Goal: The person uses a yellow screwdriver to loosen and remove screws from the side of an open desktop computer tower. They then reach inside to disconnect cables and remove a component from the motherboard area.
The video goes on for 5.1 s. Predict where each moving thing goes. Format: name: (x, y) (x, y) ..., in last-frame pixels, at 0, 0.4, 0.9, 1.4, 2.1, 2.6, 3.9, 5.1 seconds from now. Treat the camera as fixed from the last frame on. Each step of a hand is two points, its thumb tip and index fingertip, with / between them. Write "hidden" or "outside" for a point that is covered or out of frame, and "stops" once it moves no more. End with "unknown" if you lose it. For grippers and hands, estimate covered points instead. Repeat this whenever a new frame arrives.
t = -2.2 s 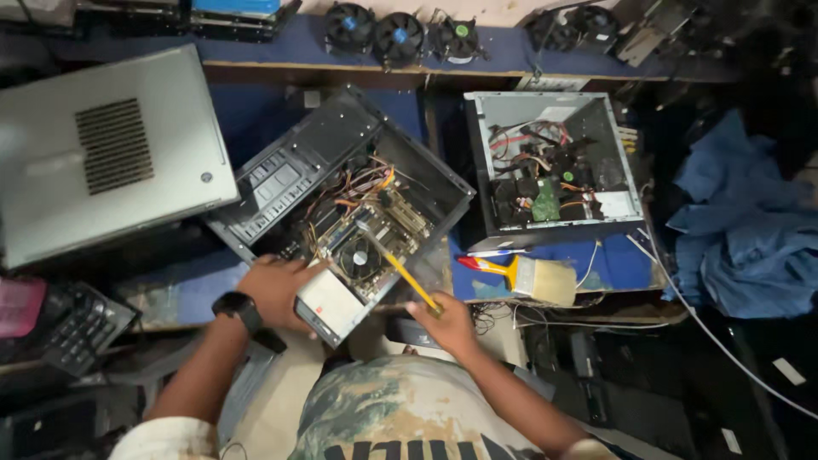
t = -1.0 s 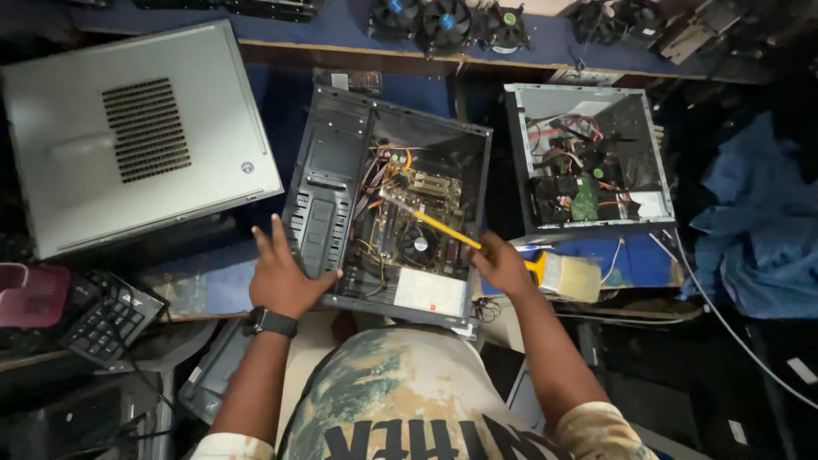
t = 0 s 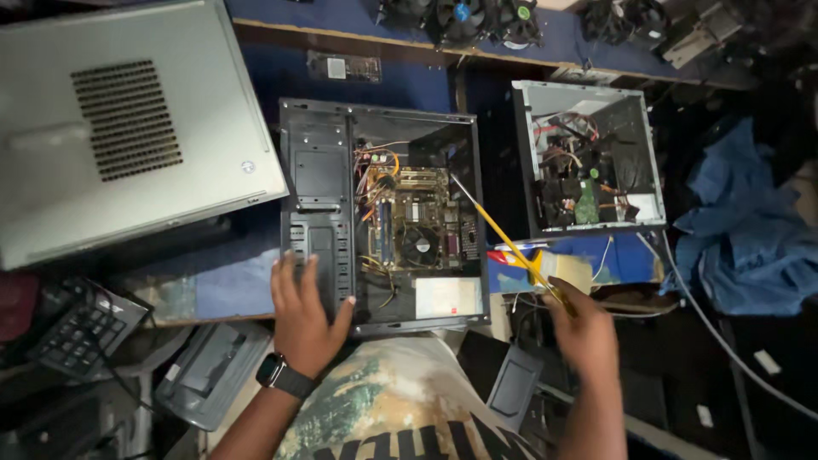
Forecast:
long yellow screwdriver: (514, 249) (568, 220) (507, 168) (494, 169) stops
left hand: (349, 300)/(310, 256) (402, 288)/(399, 262) (404, 290)/(401, 271) (405, 289)/(402, 272) (404, 289)/(401, 274) (403, 289)/(399, 275) (486, 174)/(484, 171) (489, 175)/(490, 168)
right hand: (548, 300)/(556, 281) (613, 243)/(615, 228) (521, 172)/(521, 165) (506, 174)/(507, 167) stops

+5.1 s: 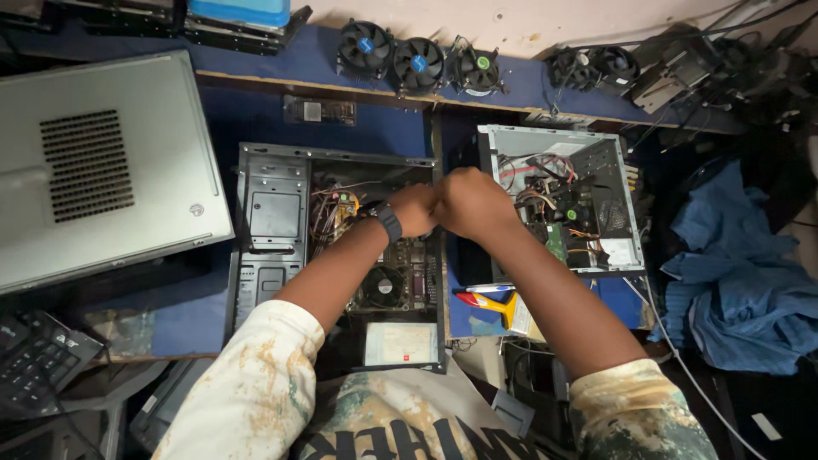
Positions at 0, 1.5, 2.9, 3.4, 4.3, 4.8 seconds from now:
long yellow screwdriver: (436, 207) (435, 210) (424, 210) (428, 212) (430, 211) (417, 207)
left hand: (441, 211)/(443, 204) (439, 214)/(445, 209) (430, 214)/(434, 204) (437, 223)/(437, 208) (439, 205)/(424, 207) (424, 206)/(428, 192)
right hand: (441, 211)/(437, 202) (440, 205)/(438, 200) (428, 200)/(445, 203) (440, 224)/(449, 215) (435, 219)/(455, 211) (429, 212)/(421, 202)

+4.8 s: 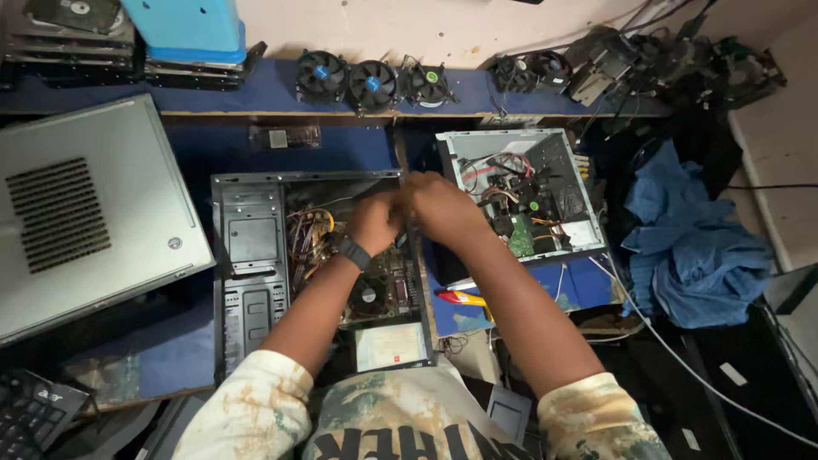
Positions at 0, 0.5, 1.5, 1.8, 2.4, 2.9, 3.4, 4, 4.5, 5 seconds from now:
long yellow screwdriver: (397, 212) (402, 208) (402, 206) (402, 208) (406, 208) (403, 206) (401, 211) (389, 205) (286, 259) (257, 319)
left hand: (405, 211)/(407, 199) (408, 207)/(410, 192) (405, 205)/(409, 190) (409, 205)/(408, 190) (409, 209)/(413, 191) (410, 213)/(411, 194) (408, 216)/(409, 197) (393, 216)/(392, 199) (280, 262)/(272, 255) (247, 330)/(233, 329)
right hand: (409, 215)/(400, 206) (415, 211)/(407, 207) (413, 208)/(405, 196) (405, 209)/(398, 200) (405, 212)/(406, 203) (405, 208)/(417, 188) (402, 216)/(399, 203) (394, 209)/(403, 184) (408, 231)/(410, 218) (374, 236)/(376, 231)

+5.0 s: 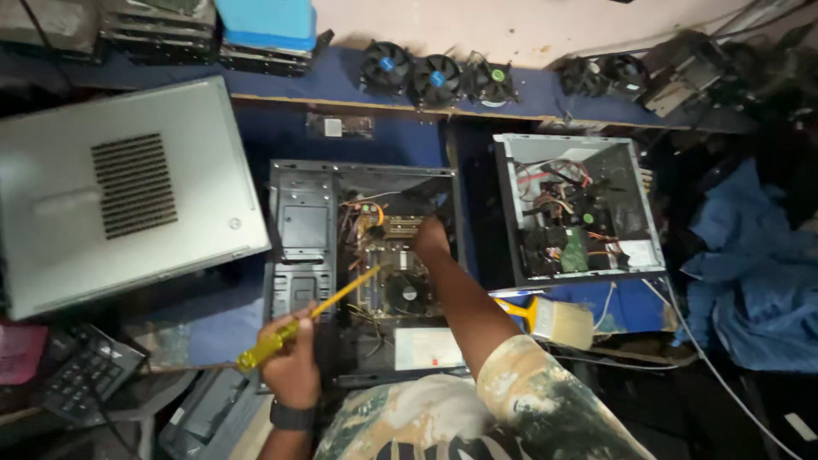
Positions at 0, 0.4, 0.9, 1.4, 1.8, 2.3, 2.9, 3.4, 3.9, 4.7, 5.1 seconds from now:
long yellow screwdriver: (314, 313) (292, 324) (274, 325) (279, 326) (284, 328) (283, 329) (282, 325) (284, 319) (289, 313) (382, 270) (393, 225)
left hand: (305, 324)/(292, 321) (282, 335)/(268, 327) (264, 335)/(252, 328) (268, 334)/(258, 327) (272, 337)/(264, 329) (273, 334)/(266, 329) (271, 332)/(261, 324) (270, 324)/(259, 320) (277, 323)/(265, 322) (383, 301)/(390, 284) (395, 247)/(396, 239)
right hand: (418, 237)/(420, 231) (421, 229)/(424, 225) (419, 225)/(423, 222) (414, 223)/(420, 218) (414, 230)/(423, 224) (402, 251)/(413, 233) (416, 250)/(418, 246) (415, 293)/(422, 287) (418, 294)/(420, 293) (423, 278)/(425, 268) (421, 281)/(422, 272)

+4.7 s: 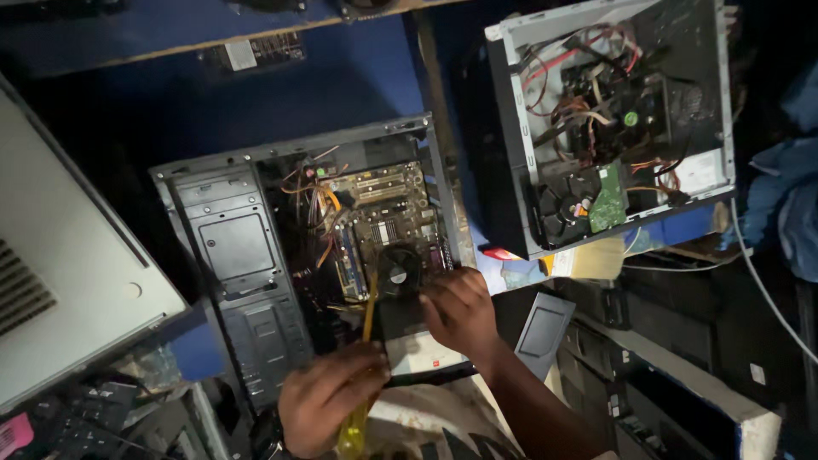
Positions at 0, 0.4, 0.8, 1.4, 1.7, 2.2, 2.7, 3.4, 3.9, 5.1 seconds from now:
long yellow screwdriver: (366, 342) (367, 273) (371, 269) (379, 271) (381, 267) (382, 268) (383, 273) (357, 418) outside outside
left hand: (373, 389)/(378, 372) (377, 302)/(375, 301) (378, 295)/(376, 293) (389, 303)/(392, 296) (392, 296)/(393, 291) (391, 298)/(392, 293) (392, 305)/(393, 302) (365, 450)/(356, 459) outside outside
right hand: (424, 297)/(424, 290) (422, 304)/(422, 297) (421, 301)/(421, 296) (421, 302)/(422, 295) (422, 302)/(422, 296) (424, 303)/(424, 297) (427, 303)/(426, 297) (429, 303)/(449, 276) (421, 314)/(416, 301) (493, 403)/(486, 393)

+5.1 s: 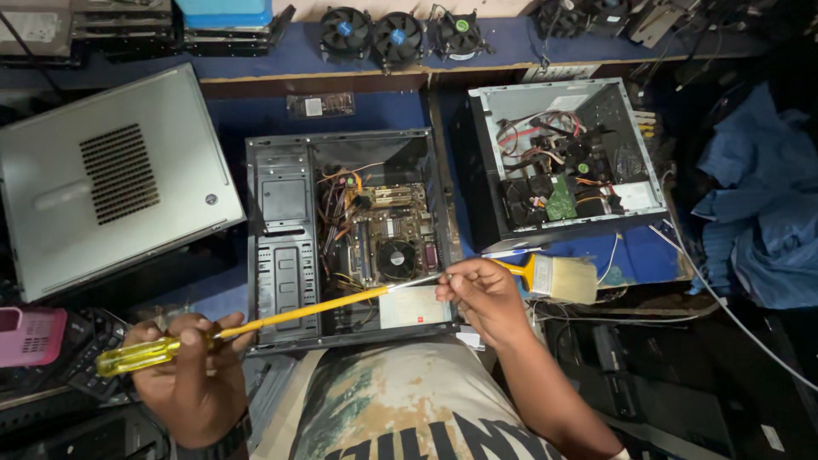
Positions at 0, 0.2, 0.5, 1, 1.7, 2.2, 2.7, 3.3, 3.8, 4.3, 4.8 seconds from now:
long yellow screwdriver: (262, 323) (262, 323) (266, 320) (266, 317) (265, 328) (262, 326) (276, 296) (439, 175) (456, 161) stops
left hand: (191, 332)/(160, 328) (192, 330)/(162, 324) (195, 327)/(168, 315) (203, 325)/(168, 319) (212, 344)/(176, 338) (207, 340)/(173, 335) (265, 302)/(223, 293) (436, 197)/(434, 173) (452, 179)/(458, 155) stops
right hand: (458, 280)/(452, 273) (456, 280)/(451, 271) (453, 279)/(446, 271) (451, 284)/(446, 274) (448, 283)/(446, 274) (438, 287)/(436, 263) (459, 245)/(456, 227) (435, 188)/(433, 137) (456, 162)/(461, 131) (451, 160)/(458, 133) (454, 160)/(459, 138)

